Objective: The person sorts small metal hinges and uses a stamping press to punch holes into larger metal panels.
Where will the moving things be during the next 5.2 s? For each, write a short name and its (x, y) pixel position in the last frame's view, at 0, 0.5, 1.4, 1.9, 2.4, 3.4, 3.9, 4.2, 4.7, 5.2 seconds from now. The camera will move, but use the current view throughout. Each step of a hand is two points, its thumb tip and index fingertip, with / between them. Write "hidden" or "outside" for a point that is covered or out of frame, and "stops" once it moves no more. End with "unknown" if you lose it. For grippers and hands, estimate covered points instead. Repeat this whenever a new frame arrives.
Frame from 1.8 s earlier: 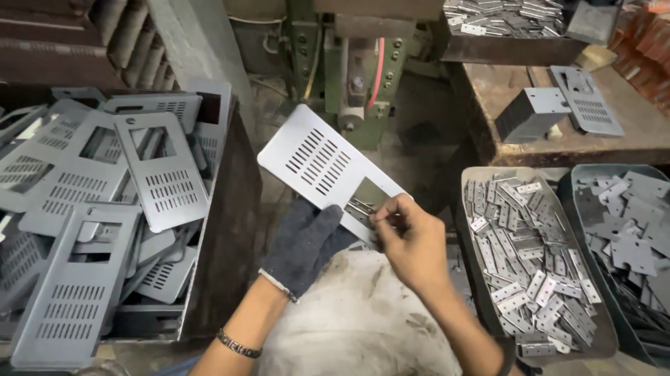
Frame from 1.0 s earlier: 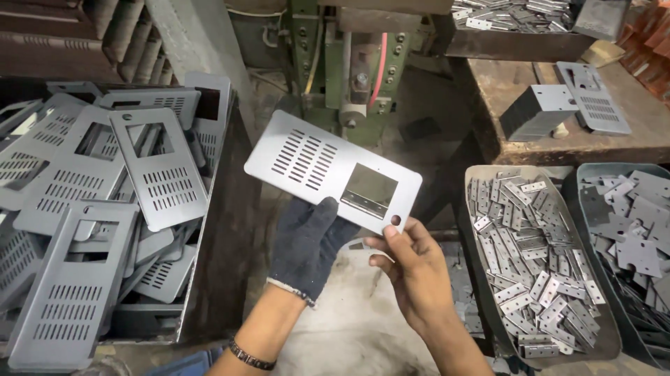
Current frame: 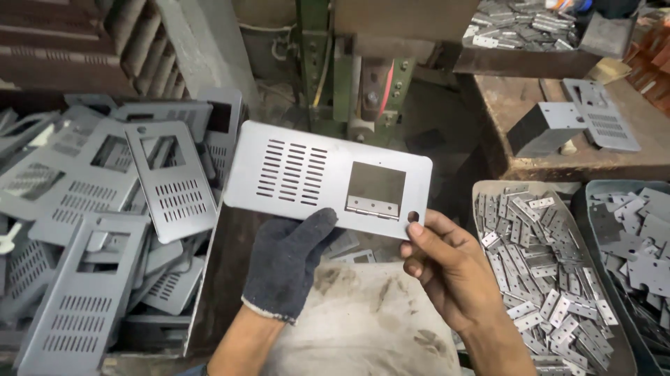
gray vented metal panel: (329, 180) (332, 116) (343, 67) (353, 70) (355, 69) (305, 71) (342, 108) (364, 130) (398, 165) (398, 167)
small metal hinge: (373, 207) (377, 138) (401, 85) (403, 80) (402, 81) hidden hidden hidden (374, 186) (370, 184)
small square metal plate: (562, 115) (562, 115) (562, 115) (562, 115) (562, 115) (562, 115) (562, 115) (574, 108) (412, 181) (395, 194)
left hand: (326, 217)/(329, 198) (325, 143)/(320, 129) (331, 85)/(330, 80) (323, 80)/(324, 79) (326, 82)/(324, 76) (290, 81)/(293, 73) unknown
right hand: (415, 227)/(406, 221) (425, 153)/(420, 155) (432, 88)/(431, 91) (448, 88)/(447, 92) (454, 93)/(452, 96) (548, 134)/(542, 138) (565, 115)/(611, 117) (558, 116)/(601, 112) (419, 208)/(444, 153) (439, 175)/(446, 162)

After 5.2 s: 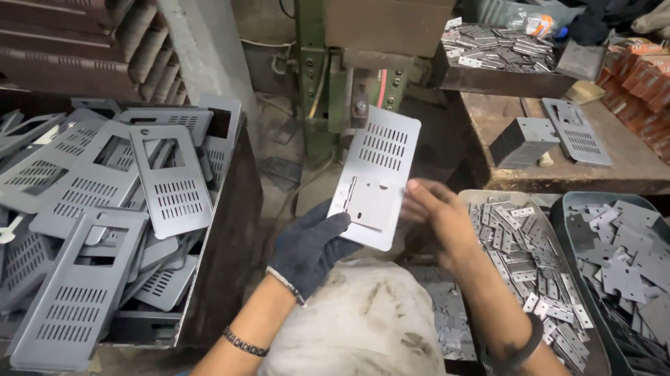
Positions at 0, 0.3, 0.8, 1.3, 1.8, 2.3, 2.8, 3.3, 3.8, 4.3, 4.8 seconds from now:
gray vented metal panel: (375, 179) (377, 179) (378, 177) (378, 178) (379, 177) (381, 173) (381, 173) (380, 172) (381, 172) (411, 146) (384, 111)
small metal hinge: (349, 195) (348, 194) (348, 190) (348, 189) (349, 189) (352, 185) (352, 186) (352, 185) (354, 184) (379, 154) (361, 110)
small square metal plate: (373, 205) (371, 206) (369, 202) (369, 202) (370, 203) (373, 200) (372, 200) (372, 199) (375, 199) (402, 171) (386, 122)
left hand: (342, 219)/(352, 201) (340, 216)/(351, 200) (338, 212)/(348, 197) (340, 208)/(349, 197) (339, 209)/(347, 194) (343, 206)/(349, 188) (343, 207)/(348, 191) (342, 207)/(348, 190) (345, 207)/(350, 189) (373, 179)/(377, 163) (361, 126)/(365, 120)
right hand: (413, 187)/(422, 175) (403, 190)/(400, 189) (401, 192)/(404, 190) (402, 191)/(405, 190) (402, 192)/(406, 191) (405, 186)/(407, 186) (403, 185)/(405, 185) (402, 184)/(399, 182) (404, 183)/(400, 181) (439, 154)/(440, 152) (412, 98)/(408, 95)

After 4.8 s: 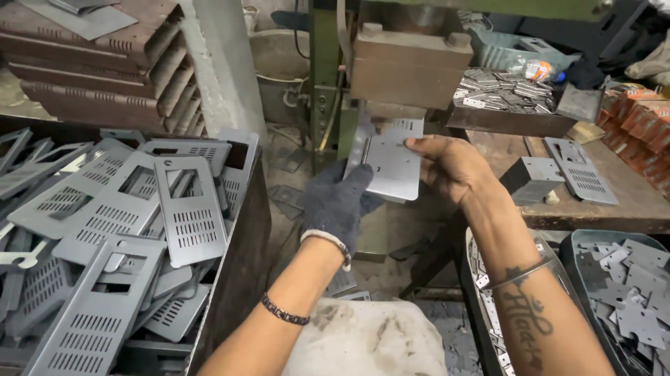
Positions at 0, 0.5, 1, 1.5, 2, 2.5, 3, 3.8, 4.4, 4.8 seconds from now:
gray vented metal panel: (387, 153) (386, 156) (388, 154) (389, 151) (390, 150) (504, 216) hidden hidden hidden hidden
small square metal plate: (389, 163) (389, 164) (392, 159) (394, 156) (395, 153) (495, 231) hidden hidden hidden hidden
flat metal hand file: hidden hidden hidden hidden hidden hidden hidden (604, 250) (413, 174) (420, 185)
left hand: (367, 167)/(370, 161) (379, 189)/(371, 174) (380, 192)/(352, 150) (383, 187)/(352, 147) (377, 189)/(354, 155) (291, 217)/(276, 190) (251, 234)/(251, 213) (246, 233)/(246, 209) (333, 137)/(337, 124) (365, 130)/(369, 126)
right hand: (413, 141)/(410, 139) (415, 143)/(416, 140) (419, 136)/(424, 133) (418, 132)/(421, 133) (419, 127)/(426, 129) (542, 262)/(538, 228) unknown

